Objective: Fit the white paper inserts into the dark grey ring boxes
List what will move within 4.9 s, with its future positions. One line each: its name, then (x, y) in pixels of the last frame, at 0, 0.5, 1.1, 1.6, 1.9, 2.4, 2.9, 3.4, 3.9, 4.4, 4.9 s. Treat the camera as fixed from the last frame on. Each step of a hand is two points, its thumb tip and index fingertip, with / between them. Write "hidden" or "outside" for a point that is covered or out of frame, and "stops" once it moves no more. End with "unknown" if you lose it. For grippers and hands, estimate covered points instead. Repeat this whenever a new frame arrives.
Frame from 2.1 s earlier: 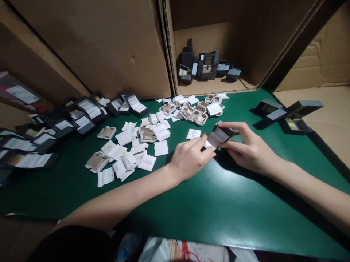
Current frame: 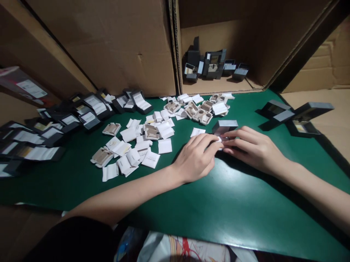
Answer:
dark grey ring box: (224, 132) (228, 133) (226, 134) (224, 139) (225, 143) (224, 145) (225, 153) (225, 154) (225, 156) (222, 158) (223, 158)
white ridged ring insert: (219, 140) (223, 140) (224, 149) (224, 157) (224, 163) (226, 160) (227, 158) (226, 156) (225, 157) (222, 160) (223, 159)
white printed lid insert: (197, 132) (202, 136) (216, 147) (220, 150) (222, 150) (224, 149) (225, 147) (224, 144) (223, 145) (221, 147) (220, 146)
left hand: (212, 154)/(221, 147) (197, 140)/(203, 126) (219, 148)/(214, 136) (224, 153)/(220, 150) (220, 155)/(229, 135) (213, 149)/(230, 137) (214, 145)/(228, 133) (213, 146)/(227, 131) (211, 147)/(227, 132) (220, 147)/(226, 137) (218, 147)/(221, 139)
right hand: (227, 150)/(225, 146) (232, 145)/(231, 145) (230, 150)/(227, 148) (226, 155)/(224, 154) (227, 154)/(230, 157) (231, 151)/(239, 154) (233, 146)/(230, 139) (237, 143)/(227, 137) (234, 145)/(224, 139) (230, 148)/(222, 141) (227, 148)/(218, 140)

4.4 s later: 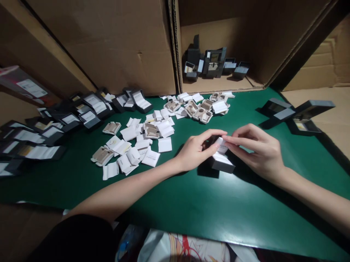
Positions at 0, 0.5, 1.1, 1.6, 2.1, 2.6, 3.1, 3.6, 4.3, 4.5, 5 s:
dark grey ring box: (222, 156) (223, 156) (221, 156) (223, 161) (222, 164) (223, 165) (216, 154) (139, 106) (136, 99) (134, 103) (130, 108)
white ridged ring insert: (222, 159) (223, 158) (221, 159) (222, 167) (222, 168) (224, 170) (216, 159) (137, 106) (137, 97) (135, 104) (130, 109)
white printed lid insert: (221, 146) (219, 145) (219, 144) (221, 146) (221, 150) (223, 150) (217, 141) (125, 90) hidden hidden hidden
left hand: (220, 146)/(226, 136) (218, 145)/(221, 138) (217, 145)/(221, 138) (219, 150)/(224, 142) (221, 149)/(224, 145) (221, 152)/(224, 145) (216, 144)/(219, 136) (138, 100)/(135, 96) (136, 106)/(127, 98) (132, 105)/(124, 100) (127, 105)/(119, 101)
right hand: (230, 146)/(222, 139) (227, 147)/(218, 139) (221, 151)/(221, 137) (221, 151)/(225, 143) (224, 148)/(226, 146) (221, 154)/(221, 145) (231, 148)/(223, 136) (226, 144)/(222, 146) (227, 144)/(222, 147) (226, 145)/(221, 148) (225, 147)/(221, 150)

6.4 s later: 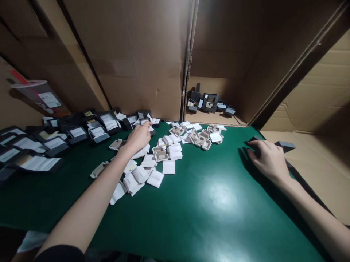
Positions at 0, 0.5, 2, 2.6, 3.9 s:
dark grey ring box: (147, 127) (134, 124) (139, 126) stops
dark grey ring box: (256, 144) (249, 146) (226, 153) (229, 151) (225, 154)
white printed lid insert: (168, 167) (168, 167) (168, 167) (168, 167) (172, 161)
white insert with brown cardboard backing: hidden hidden (207, 142) (213, 151) (208, 152)
left hand: (149, 134)/(153, 126) (148, 135)/(146, 137) (204, 157)/(208, 151) (205, 159)/(212, 157) (173, 158)/(181, 152)
right hand: (251, 151)/(249, 146) (247, 159)/(242, 158) (227, 164)/(226, 159) (228, 165)/(226, 164) (228, 169)/(222, 167)

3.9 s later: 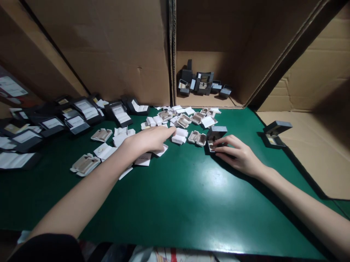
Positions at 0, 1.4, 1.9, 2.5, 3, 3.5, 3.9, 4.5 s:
dark grey ring box: (216, 138) (216, 139) (215, 142) (214, 144) (215, 144) (214, 144) (215, 144) (218, 146)
white printed lid insert: (161, 150) (215, 152) (222, 143) (216, 149) stops
left hand: (161, 147)/(170, 140) (209, 155)/(205, 154) (206, 164)/(215, 154) (207, 163)/(215, 158) (206, 162)/(214, 158) (206, 162)/(215, 158) (206, 161)/(212, 159) (206, 160)/(209, 160)
right hand: (219, 154)/(213, 153) (219, 152)/(218, 152) (226, 143)/(225, 141) (223, 148)/(219, 145) (224, 147)/(221, 146) (223, 148)/(221, 147) (220, 152)/(224, 157) (218, 156)/(216, 159)

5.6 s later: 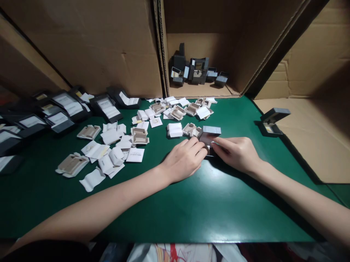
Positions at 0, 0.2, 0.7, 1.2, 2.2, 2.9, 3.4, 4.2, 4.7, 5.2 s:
dark grey ring box: (209, 139) (209, 139) (209, 138) (209, 139) (211, 138) (210, 139) (209, 137) (210, 136) (216, 135) (214, 135)
white printed lid insert: (207, 139) (207, 139) (207, 138) (208, 138) (210, 138) (208, 137) (207, 135) (208, 135) (213, 134) (214, 130)
left hand: (199, 156)/(201, 155) (199, 156)/(201, 155) (200, 156)/(201, 156) (200, 157)/(201, 156) (199, 157)/(202, 153) (200, 155)/(202, 154) (199, 155)/(202, 152) (199, 157)/(202, 153) (178, 136)/(181, 124) (180, 135)/(185, 129)
right hand: (216, 145)/(211, 143) (215, 145)/(212, 145) (213, 145)/(209, 141) (213, 148)/(212, 150) (211, 151)/(212, 155) (211, 150)/(208, 150) (211, 148)/(208, 147) (211, 146)/(208, 137) (214, 143)/(214, 134) (217, 143)/(212, 140)

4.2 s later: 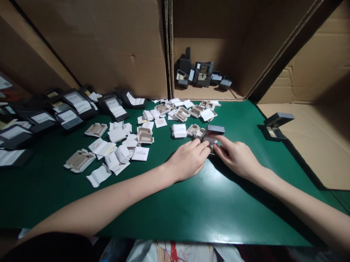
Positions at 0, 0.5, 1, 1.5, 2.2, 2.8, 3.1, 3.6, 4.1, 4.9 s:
dark grey ring box: (214, 138) (220, 136) (218, 136) (220, 136) (221, 133) (218, 131) (215, 133) (214, 134) (212, 135) (214, 144)
white printed lid insert: (212, 137) (217, 136) (218, 131) (220, 132) (220, 130) (218, 128) (215, 129) (214, 130) (212, 131) hidden
white ridged ring insert: (179, 131) (182, 130) (184, 133) (200, 137) (214, 146) (223, 138) (218, 141) (215, 142) (208, 143) (206, 147)
left hand: (203, 158)/(205, 154) (182, 137)/(186, 125) (184, 135)/(189, 130) (203, 145)/(205, 128) (210, 158)/(213, 134) (200, 151)/(211, 142) (201, 150)/(210, 142) (200, 150)/(209, 146) (201, 147)/(206, 141) (208, 152)/(210, 143)
right hand: (215, 147)/(211, 138) (217, 144)/(217, 136) (221, 144)/(216, 142) (220, 148)/(216, 140) (217, 155)/(216, 145) (227, 145)/(225, 140) (223, 147)/(221, 141) (219, 148)/(217, 141) (217, 150)/(211, 142) (214, 149)/(214, 148)

